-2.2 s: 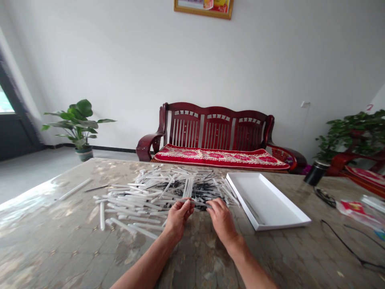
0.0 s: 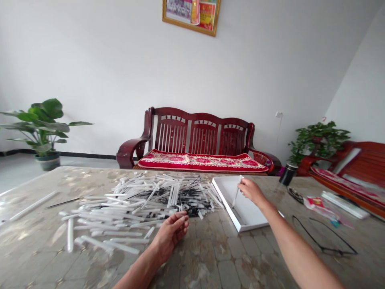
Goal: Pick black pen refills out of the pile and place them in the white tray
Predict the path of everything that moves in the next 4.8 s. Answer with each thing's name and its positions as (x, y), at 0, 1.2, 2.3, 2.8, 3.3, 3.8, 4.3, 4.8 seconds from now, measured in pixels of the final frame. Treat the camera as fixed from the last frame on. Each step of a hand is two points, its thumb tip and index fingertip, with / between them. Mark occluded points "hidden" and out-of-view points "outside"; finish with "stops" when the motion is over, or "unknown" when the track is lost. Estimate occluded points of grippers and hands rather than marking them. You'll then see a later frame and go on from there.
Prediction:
translucent white pen: (236, 193) (237, 210) hidden hidden hidden hidden hidden hidden
translucent white pen: (171, 196) (171, 196) (169, 193) (164, 211) (159, 205) (159, 211) stops
thin black pen refill: hidden hidden hidden hidden (192, 204) (180, 208) (178, 213) hidden
left hand: (187, 217)/(184, 213) (184, 218)/(184, 215) (167, 213)/(164, 211) (172, 210)/(167, 205) (172, 206)/(172, 214) (167, 207)/(167, 212) stops
right hand: (239, 186)/(239, 190) (237, 207)/(233, 201) (171, 205)/(167, 204) (174, 206)/(166, 204) (199, 206)/(195, 203) (187, 212)/(180, 211) (183, 212)/(180, 215) (183, 210)/(179, 211)

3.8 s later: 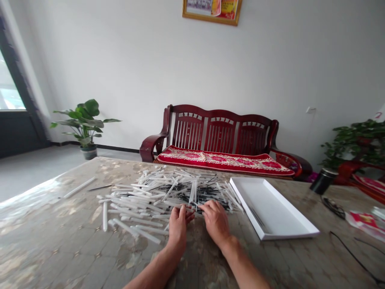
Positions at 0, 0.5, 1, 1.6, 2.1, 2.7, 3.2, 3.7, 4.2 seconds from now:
translucent white pen: (179, 206) (181, 208) (180, 206) (177, 205) (178, 203) (186, 204) (184, 205) (187, 207) (189, 208)
left hand: (186, 203)/(185, 208) (187, 203)/(185, 206) (186, 204)/(185, 206) (181, 204)/(181, 205) (182, 201)/(182, 202) (193, 202)/(190, 206) (189, 204)/(187, 205) (192, 205)/(189, 206) (195, 206)/(192, 207)
right hand: (205, 210)/(198, 208) (200, 209)/(197, 212) (201, 208)/(197, 208) (222, 202)/(219, 203) (217, 202)/(217, 205) (206, 210)/(209, 212) (206, 215)/(202, 213) (207, 208)/(204, 206) (205, 209)/(205, 207)

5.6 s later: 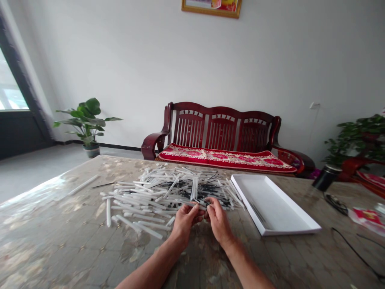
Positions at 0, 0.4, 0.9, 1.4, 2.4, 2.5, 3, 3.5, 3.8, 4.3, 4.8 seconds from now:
translucent white pen: (194, 206) (194, 205) (195, 205) (193, 205) (197, 208) (199, 215) (187, 200) (188, 201) (187, 201) (193, 205) (197, 205)
left hand: (200, 205)/(197, 205) (199, 204)/(196, 205) (200, 204)/(197, 207) (200, 204)/(198, 207) (204, 205)/(206, 217) (206, 208)/(208, 226) (197, 200)/(194, 201) (197, 201)/(193, 202) (196, 202)/(194, 202) (199, 204)/(196, 204) (202, 206)/(200, 207)
right hand: (209, 205)/(205, 201) (207, 205)/(206, 213) (208, 204)/(206, 213) (205, 206)/(205, 214) (213, 201)/(215, 216) (212, 201)/(215, 216) (226, 204)/(221, 201) (220, 211)/(220, 210) (212, 209)/(210, 206) (210, 211)/(207, 209) (205, 217)/(208, 216)

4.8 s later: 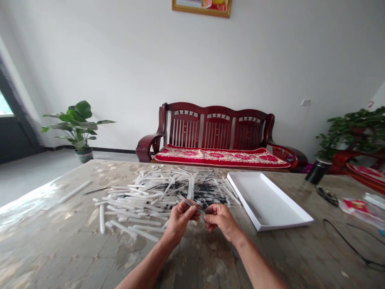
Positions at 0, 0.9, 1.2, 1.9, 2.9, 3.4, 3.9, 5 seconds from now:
translucent white pen: (192, 206) (194, 202) (195, 205) (263, 208) hidden hidden hidden hidden
translucent white pen: hidden hidden hidden hidden (192, 188) (192, 185) (194, 192) (188, 206)
left hand: (198, 206)/(196, 208) (194, 205)/(192, 202) (202, 211)/(198, 201) (199, 210)/(196, 206) (190, 218)/(196, 213) (189, 219)/(196, 214) (193, 205)/(197, 205) (190, 203)/(188, 205)
right hand: (202, 217)/(205, 215) (203, 203)/(204, 203) (207, 193)/(205, 199) (253, 193)/(256, 199) (206, 193)/(200, 193) (191, 197)/(189, 201) (200, 196)/(194, 193) (213, 209)/(213, 210)

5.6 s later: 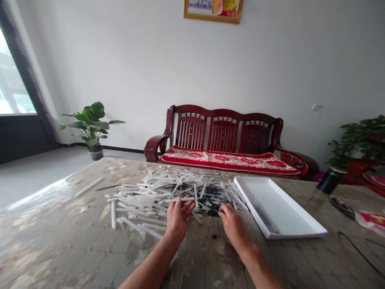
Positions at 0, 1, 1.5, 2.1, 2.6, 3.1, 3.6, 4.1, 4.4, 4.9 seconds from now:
translucent white pen: (180, 200) (190, 201) (197, 205) (197, 206) (198, 207) (199, 208) (200, 208) (201, 209) (201, 209) (202, 212)
small black pen tip: (214, 237) (212, 236) (220, 207) (215, 210) (215, 210) hidden hidden hidden hidden hidden
left hand: (181, 197)/(180, 200) (192, 201)/(190, 202) (200, 205)/(197, 206) (202, 205)/(198, 206) (202, 205)/(199, 207) (203, 206)/(198, 208) (204, 206)/(199, 208) (205, 207)/(200, 209) (206, 207)/(201, 210) (212, 212)/(207, 214)
right hand: (222, 211)/(219, 215) (212, 242)/(210, 240) (216, 208)/(217, 206) (213, 211)/(214, 211) (214, 210)/(213, 212) (214, 207)/(212, 214) (214, 207)/(213, 215) (215, 205)/(214, 218) (215, 205)/(216, 217) (219, 203)/(219, 220)

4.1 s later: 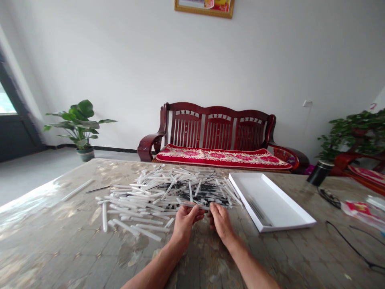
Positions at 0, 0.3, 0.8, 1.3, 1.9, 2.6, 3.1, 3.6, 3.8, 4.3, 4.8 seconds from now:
translucent white pen: (196, 206) (196, 206) (196, 209) (207, 231) (186, 201) (187, 202) (189, 204) (189, 202) (192, 203) (194, 205) (195, 206)
left hand: (200, 205)/(195, 207) (200, 205)/(196, 207) (206, 209)/(201, 211) (210, 216)/(211, 225) (193, 199)/(189, 203) (191, 198)/(188, 202) (193, 199)/(190, 202) (191, 198)/(189, 202) (193, 199)/(190, 203) (198, 203)/(194, 205) (200, 205)/(196, 207)
right hand: (210, 202)/(209, 215) (210, 202)/(210, 213) (214, 200)/(214, 217) (214, 200)/(213, 213) (218, 211)/(213, 205) (222, 209)/(220, 205) (222, 210)/(221, 207) (214, 208)/(210, 206) (211, 210)/(206, 208) (209, 209)/(205, 209) (207, 209)/(206, 212)

